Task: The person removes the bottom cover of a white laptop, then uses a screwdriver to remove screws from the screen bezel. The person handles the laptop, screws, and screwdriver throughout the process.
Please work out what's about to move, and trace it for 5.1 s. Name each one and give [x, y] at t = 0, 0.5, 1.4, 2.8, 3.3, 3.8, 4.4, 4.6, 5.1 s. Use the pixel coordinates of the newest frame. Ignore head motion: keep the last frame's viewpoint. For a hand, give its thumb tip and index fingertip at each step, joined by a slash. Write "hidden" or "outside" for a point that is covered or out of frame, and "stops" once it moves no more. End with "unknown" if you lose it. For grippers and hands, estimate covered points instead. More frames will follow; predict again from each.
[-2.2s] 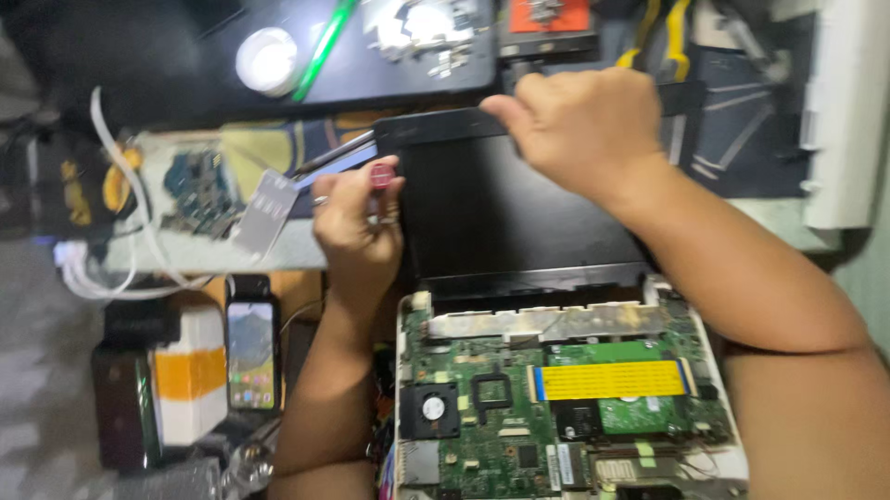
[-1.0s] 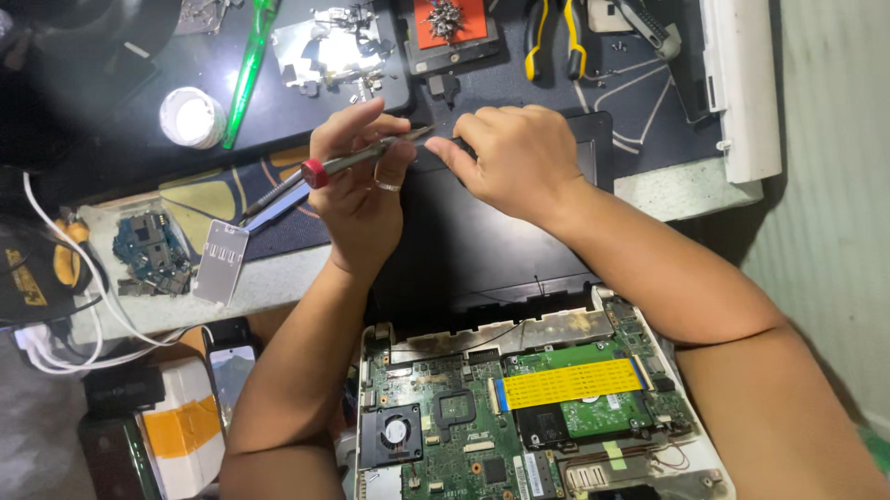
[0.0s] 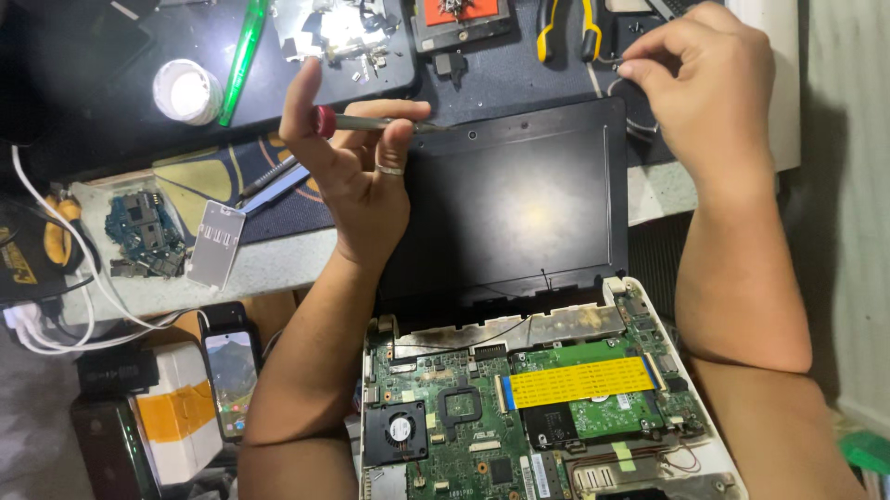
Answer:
red-capped precision screwdriver: [373, 124] [357, 121] [381, 141] [385, 141] [366, 133] [388, 128] [399, 128] stops
left hand: [402, 125]/[318, 82] [384, 119]/[283, 85] [404, 151]/[320, 119] [415, 144]/[314, 123] [394, 129]/[315, 104] [408, 125]/[359, 97] [420, 124]/[398, 95] [417, 125]/[388, 93] [427, 125]/[387, 89]
right hand: [632, 70]/[639, 57] [599, 53]/[605, 57] [476, 120]/[478, 119] [475, 121]/[477, 121] [452, 119]/[475, 126] stops

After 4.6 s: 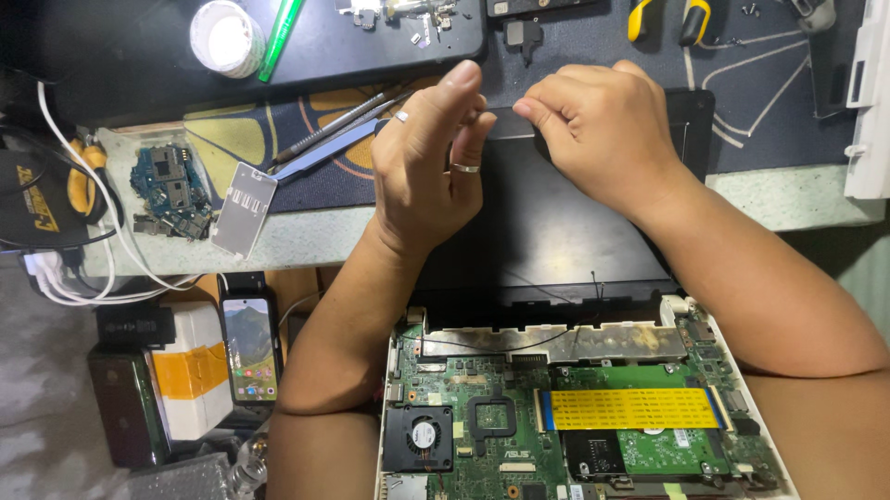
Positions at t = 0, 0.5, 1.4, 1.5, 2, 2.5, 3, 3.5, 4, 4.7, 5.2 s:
left hand: [484, 109]/[463, 68] [499, 111]/[464, 63] [494, 110]/[491, 70] [500, 112]/[487, 67] [477, 105]/[489, 60] [508, 112]/[497, 55] [481, 117]/[499, 59] [510, 116]/[491, 59] [502, 103]/[501, 56] [481, 114]/[485, 72] [482, 114]/[491, 61]
right hand: [520, 107]/[533, 113] [520, 105]/[535, 117] [520, 107]/[535, 116] [521, 106]/[537, 115] [514, 114]/[533, 109] [513, 108]/[538, 113] [512, 119]/[537, 112] [512, 115]/[535, 111] [512, 117]/[539, 110] [732, 49]/[740, 30] [732, 74]/[743, 59]

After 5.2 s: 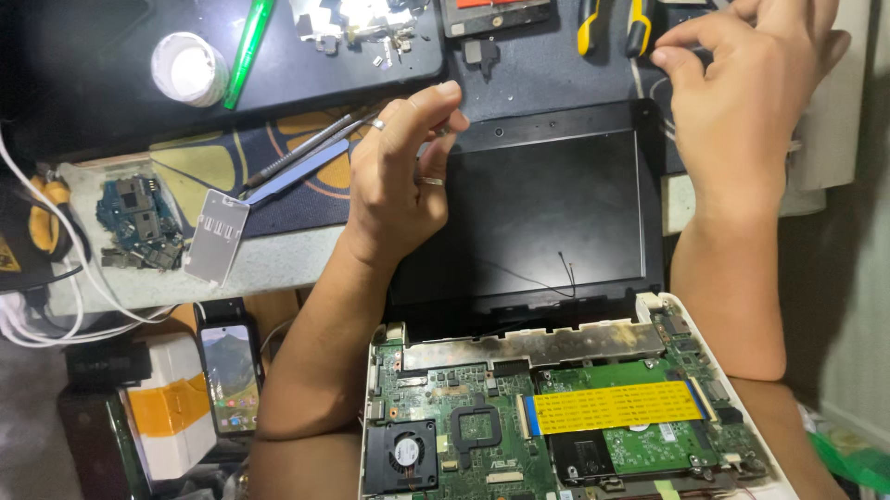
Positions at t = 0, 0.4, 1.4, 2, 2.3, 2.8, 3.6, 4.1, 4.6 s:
red-capped precision screwdriver: hidden [382, 151] [434, 192] [439, 182] [494, 156] [564, 120] hidden hidden hidden
tiny screw: [652, 54] [610, 78] [505, 136] [511, 138] hidden hidden hidden hidden hidden
left hand: [443, 134]/[442, 86] [419, 152]/[339, 139] [377, 202]/[455, 150] [447, 192]/[394, 193] [492, 171]/[451, 143] [562, 131]/[566, 82] [567, 134]/[595, 81] [548, 136]/[602, 94] [555, 134]/[614, 92]
right hand: [669, 83]/[677, 69] [563, 116]/[568, 118] [520, 122]/[507, 129] [585, 96]/[592, 93] [580, 101]/[599, 113] [587, 101]/[600, 113] stops

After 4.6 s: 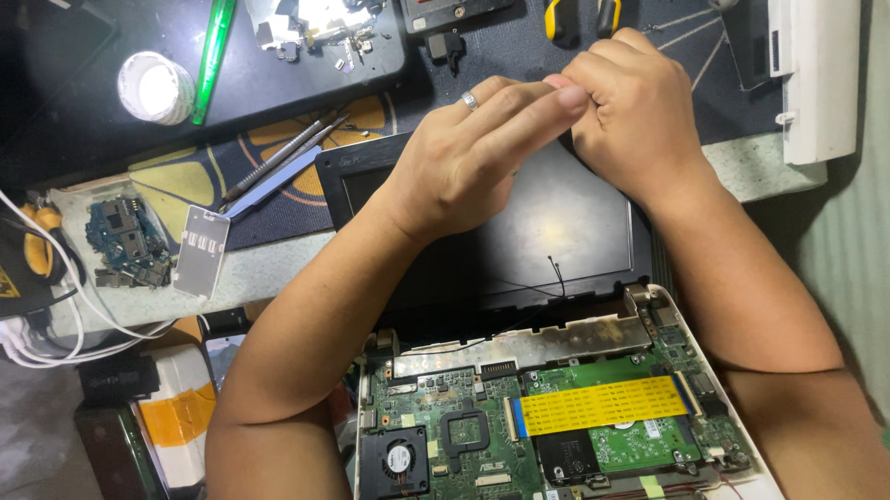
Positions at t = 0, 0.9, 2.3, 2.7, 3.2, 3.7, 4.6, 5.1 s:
red-capped precision screwdriver: hidden hidden [558, 77] hidden hidden hidden [580, 93] [581, 91]
left hand: [523, 125]/[575, 78] [576, 118]/[619, 47] [587, 120]/[599, 35] [575, 121]/[601, 45] [571, 114]/[605, 29] [578, 107]/[612, 38] [548, 118]/[586, 77] [557, 111]/[594, 70]
right hand: [566, 84]/[575, 97] [569, 98]/[586, 104] [573, 98]/[576, 99] [554, 121]/[585, 110] [578, 93]/[574, 95] [565, 95]/[575, 96] [696, 47]/[693, 38] [682, 48]/[679, 35]

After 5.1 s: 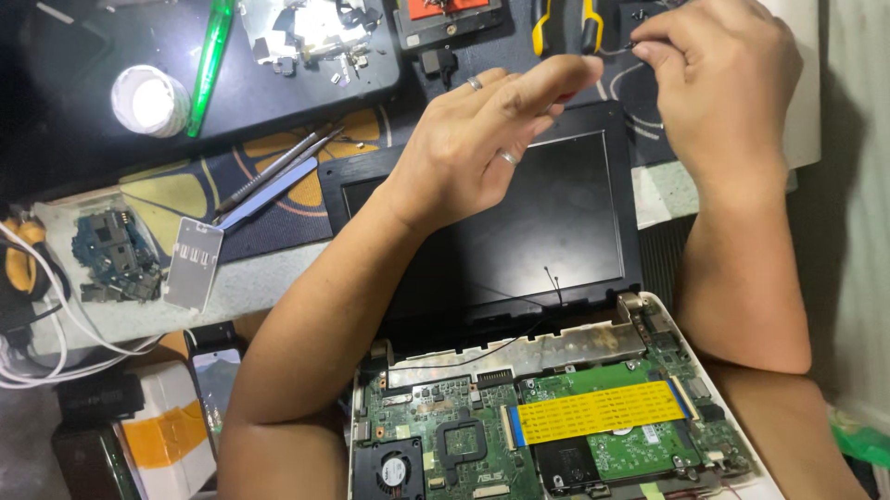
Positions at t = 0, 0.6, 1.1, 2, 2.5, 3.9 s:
red-capped precision screwdriver: [562, 100] [493, 114] [493, 113] [491, 116] [351, 118] [256, 171]
tiny screw: [633, 43] [596, 70] [565, 92] [557, 95] [424, 99] [286, 180]
left hand: [541, 120]/[572, 80] [520, 117]/[524, 62] [509, 131]/[425, 101] [511, 127]/[436, 103] [389, 129]/[262, 116] [282, 166]/[218, 147]
right hand: [657, 60]/[654, 49] [622, 68]/[619, 68] [580, 86]/[568, 89] [575, 89]/[563, 89] [472, 188]/[461, 146] [443, 221]/[415, 163]

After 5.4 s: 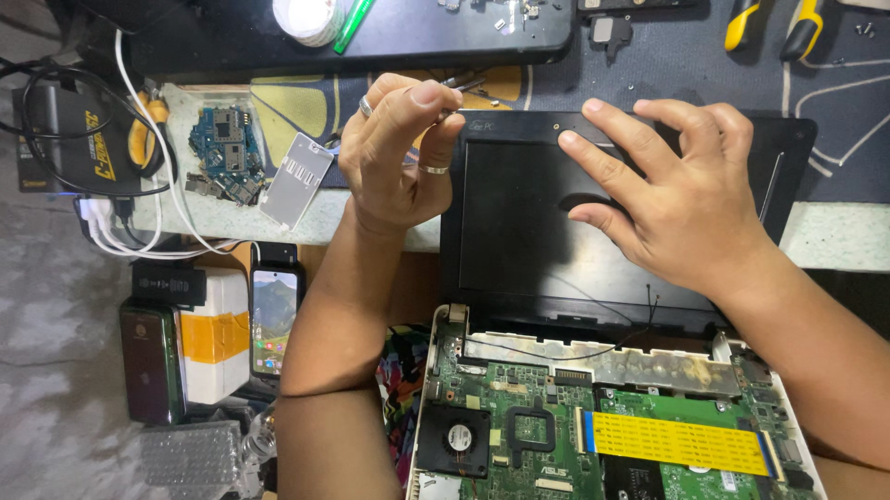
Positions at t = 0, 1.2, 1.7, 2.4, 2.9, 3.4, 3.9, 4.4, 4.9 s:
white laptop with exposed motherboard: [590, 331] [591, 331] [592, 331] [591, 333] [593, 335] [592, 335] [591, 339] [589, 337] [609, 350]
red-capped precision screwdriver: [442, 114] [444, 98] [447, 91] [444, 93] [453, 98] [445, 93] [441, 98] [451, 104] [616, 109]
left hand: [461, 112]/[429, 93] [460, 97]/[437, 43] [466, 91]/[432, 33] [450, 86]/[433, 34] [474, 106]/[441, 55] [462, 93]/[442, 43] [466, 105]/[435, 48] [464, 110]/[445, 65] [632, 110]/outside
right hand: [571, 210]/[569, 140] [573, 212]/[568, 144] [573, 213]/[566, 143] [573, 214]/[569, 142] [576, 215]/[572, 144] [573, 216]/[570, 145] [576, 219]/[570, 146] [575, 218]/[569, 147] [644, 185]/[645, 143]

